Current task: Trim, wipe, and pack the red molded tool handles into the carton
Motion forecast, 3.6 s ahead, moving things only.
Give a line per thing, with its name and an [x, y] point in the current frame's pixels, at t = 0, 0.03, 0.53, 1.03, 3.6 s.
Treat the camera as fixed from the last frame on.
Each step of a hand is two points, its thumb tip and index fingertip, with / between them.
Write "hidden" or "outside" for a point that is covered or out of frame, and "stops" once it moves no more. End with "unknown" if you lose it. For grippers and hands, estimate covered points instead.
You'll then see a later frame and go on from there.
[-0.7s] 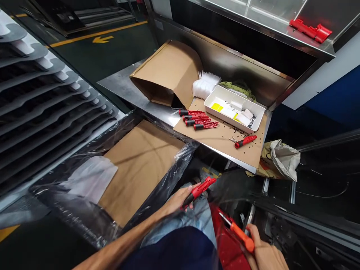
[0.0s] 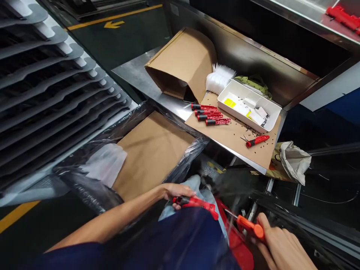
orange trimming knife: [247, 224] [247, 225] [241, 217] [217, 214] [228, 195]
red and black tool handle: [197, 204] [196, 205] [190, 196] [191, 183] [149, 121]
right hand: [262, 238]/[254, 219] [261, 239]/[253, 221] [254, 228]/[248, 214] [238, 217]/[232, 205] [239, 207]/[238, 199]

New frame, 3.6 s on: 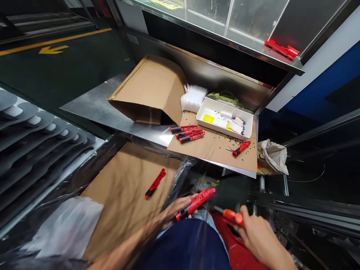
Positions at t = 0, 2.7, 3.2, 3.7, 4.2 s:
orange trimming knife: [231, 216] hidden [235, 200] [232, 199] [233, 205]
red and black tool handle: [192, 137] [204, 193] [204, 191] [202, 188] [202, 195]

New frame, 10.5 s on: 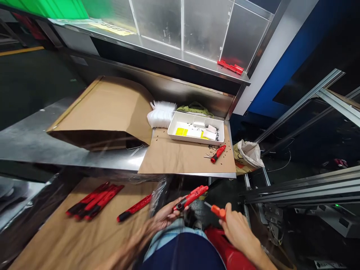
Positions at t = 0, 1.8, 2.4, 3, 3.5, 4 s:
orange trimming knife: [217, 211] [221, 180] [221, 180] [221, 180] [221, 180] hidden
red and black tool handle: [191, 198] hidden hidden [248, 202] [220, 207] [196, 240]
right hand: [224, 226]/[224, 211] outside outside [330, 227]/[315, 211] [245, 187]/[235, 180] [216, 196]/[208, 201]

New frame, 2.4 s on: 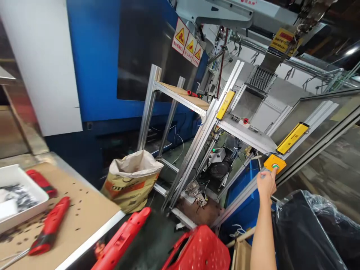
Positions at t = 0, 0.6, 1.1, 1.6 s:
right hand: [260, 174]/[260, 173] [189, 194]/[186, 188] outside outside

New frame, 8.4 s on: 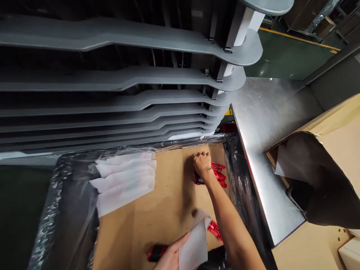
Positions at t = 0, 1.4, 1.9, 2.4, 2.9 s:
red and black tool handle: [207, 180] [240, 235] [231, 222] [227, 223] [229, 237]
white foam sleeve: [194, 244] [219, 204] [218, 205] [222, 210] [229, 219]
left hand: [192, 233]/[202, 234] [222, 200]/[220, 192] [226, 219]/[232, 224] [225, 218]/[230, 222] [217, 218]/[232, 231]
right hand: [192, 163]/[194, 159] [260, 257]/[249, 261] [251, 238]/[244, 249] [239, 222]/[240, 229] [237, 235]/[240, 245]

